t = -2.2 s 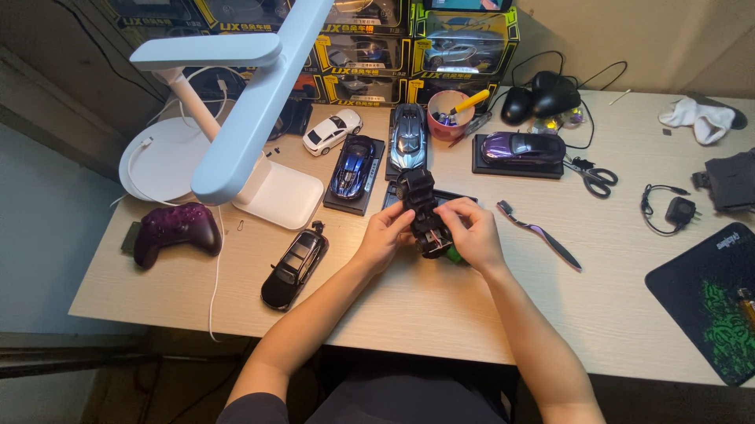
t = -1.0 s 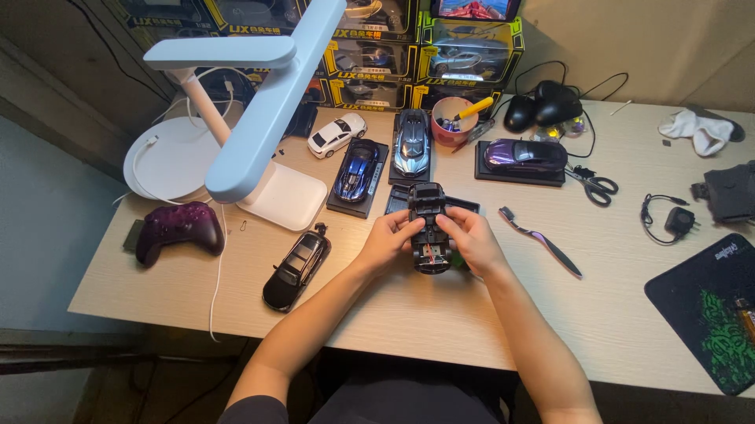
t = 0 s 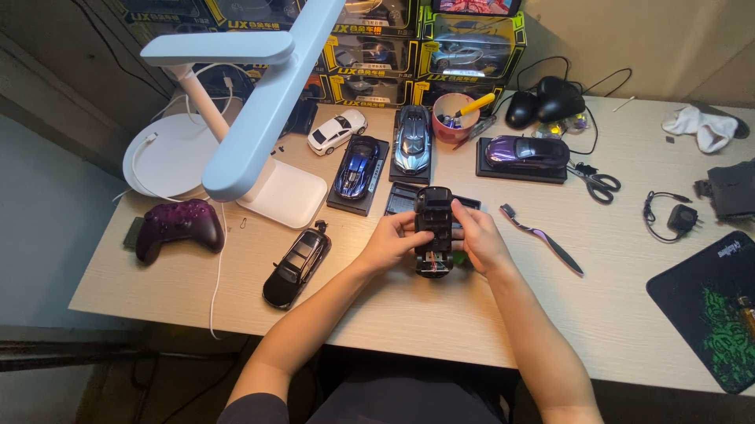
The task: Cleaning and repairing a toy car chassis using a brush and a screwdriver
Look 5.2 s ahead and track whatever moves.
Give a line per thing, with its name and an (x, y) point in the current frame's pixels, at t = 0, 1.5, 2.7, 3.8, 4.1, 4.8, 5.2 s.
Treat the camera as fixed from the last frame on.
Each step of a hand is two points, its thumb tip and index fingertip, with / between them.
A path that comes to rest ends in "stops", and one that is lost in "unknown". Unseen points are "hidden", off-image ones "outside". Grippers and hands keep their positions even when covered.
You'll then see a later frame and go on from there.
black toy car chassis with seats: (433, 232) (431, 228) (428, 223) (430, 223) (431, 225) (429, 225) (426, 210)
left hand: (438, 233)/(438, 220) (417, 212)/(426, 213) (427, 234)/(430, 213) (426, 232)/(432, 208) (426, 234)/(432, 211) (416, 220)/(428, 211) (416, 212)/(420, 201)
right hand: (449, 202)/(436, 213) (442, 217)/(441, 211) (436, 233)/(434, 209) (434, 229)/(429, 210) (435, 233)/(429, 210) (445, 216)/(435, 211) (432, 223)/(446, 203)

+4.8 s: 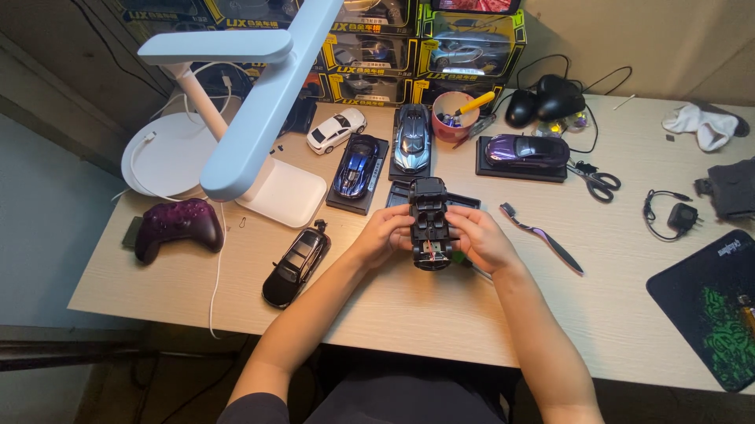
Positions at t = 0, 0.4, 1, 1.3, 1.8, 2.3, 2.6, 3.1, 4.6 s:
black toy car chassis with seats: (429, 224) (426, 209) (426, 209) (424, 208) (431, 214) (429, 221) (432, 222) (432, 224) (431, 216)
right hand: (445, 215)/(435, 209) (432, 222)/(446, 202) (432, 226)/(441, 212) (431, 225)/(437, 214) (452, 207)/(452, 200) (443, 213)/(441, 211) (444, 208)/(437, 212) (443, 211)/(436, 211) (447, 207)/(438, 208)

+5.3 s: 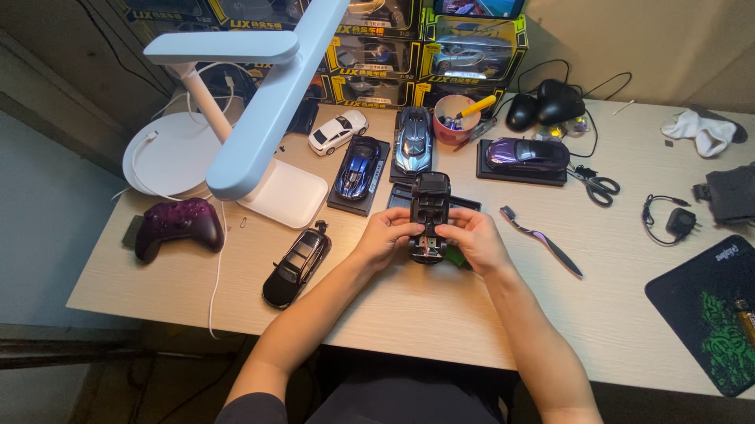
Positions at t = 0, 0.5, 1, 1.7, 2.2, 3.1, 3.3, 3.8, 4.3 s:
black toy car chassis with seats: (429, 218) (428, 215) (425, 207) (401, 261) (402, 258) (413, 265) (413, 265) (413, 265) (406, 270)
black toy car body shell: (296, 267) (296, 267) (296, 267) (296, 267) (301, 256) (361, 260) (387, 252) (413, 247) (408, 256)
left hand: (427, 228)/(424, 214) (426, 224)/(421, 211) (412, 207)/(412, 205) (385, 286)/(378, 276) (335, 265)/(319, 254) (380, 261)/(332, 199) (400, 236)/(358, 212) (411, 215)/(368, 234) (395, 228)/(366, 253)
right hand: (434, 227)/(436, 213) (434, 222)/(435, 207) (442, 218)/(445, 199) (421, 291)/(422, 243) (427, 285)/(423, 245) (455, 248)/(459, 237) (424, 300)/(434, 251) (419, 274)/(435, 231) (415, 281)/(425, 239)

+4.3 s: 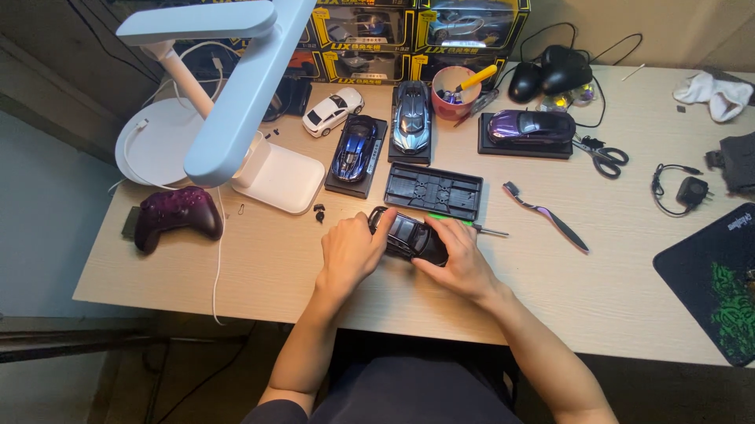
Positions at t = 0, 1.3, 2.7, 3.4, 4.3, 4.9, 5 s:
black toy car chassis with seats: (403, 251) (397, 250) (410, 239) (415, 220) (392, 199) (367, 195) (367, 195)
black toy car body shell: (408, 236) (400, 238) (411, 218) (428, 200) hidden hidden hidden
left hand: (392, 208)/(364, 235) (387, 214)/(372, 227) (384, 198)/(392, 204) (448, 221)/(445, 200) (386, 204)/(413, 195) (359, 201)/(390, 190) (359, 199)/(391, 189)
right hand: (416, 261)/(425, 218) (414, 262)/(418, 220) (430, 238)/(432, 216) (449, 212)/(446, 189) (449, 226)/(447, 213) (495, 190)/(494, 185) (488, 195)/(486, 190)

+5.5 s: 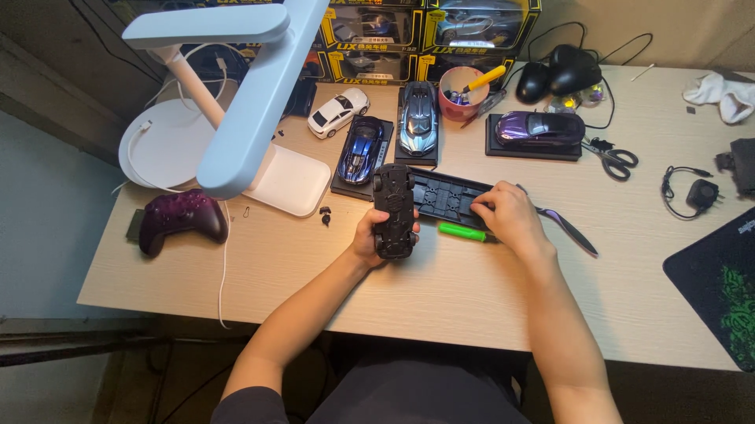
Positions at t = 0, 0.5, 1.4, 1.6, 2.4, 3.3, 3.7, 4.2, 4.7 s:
left hand: (386, 214)/(415, 205) (383, 201)/(417, 204) (384, 198)/(427, 211) (385, 197)/(427, 210) (379, 193)/(423, 205) (382, 194)/(426, 208) stops
right hand: (475, 207)/(475, 203) (474, 196)/(477, 197) (428, 211)/(424, 218) (429, 211)/(425, 217) (452, 193)/(444, 194) (481, 222)/(482, 223) (480, 223)/(484, 227) (477, 223)/(481, 229) (471, 198)/(473, 198)

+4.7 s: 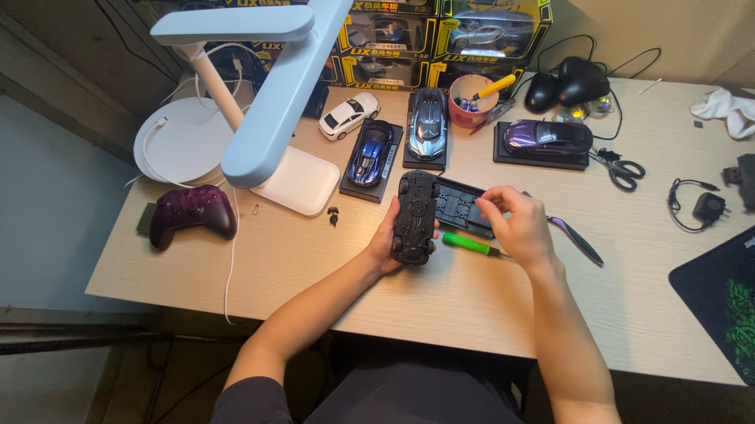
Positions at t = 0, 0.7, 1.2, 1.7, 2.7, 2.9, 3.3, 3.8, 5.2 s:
black toy car chassis with seats: (415, 218) (427, 231) (433, 235) (434, 239) (414, 223) (415, 221) (411, 220) (409, 217) (408, 215)
green-handled screwdriver: (477, 246) (477, 246) (477, 246) (477, 246) (458, 249) (464, 237) (498, 198) (458, 192) (466, 191)
left hand: (395, 196)/(435, 213) (412, 214)/(445, 224) (422, 216)/(445, 222) (425, 215)/(451, 222) (392, 199)/(433, 220) (391, 199)/(433, 219) (386, 197)/(431, 214) (385, 195)/(429, 211) (384, 193)/(426, 209)
right hand: (479, 202)/(481, 203) (439, 223)/(437, 223) (427, 228)/(432, 229) (427, 231)/(432, 230) (459, 255)/(462, 247) (462, 244)/(470, 235) (500, 202)/(503, 185) (471, 189)/(468, 182) (473, 188)/(469, 181)

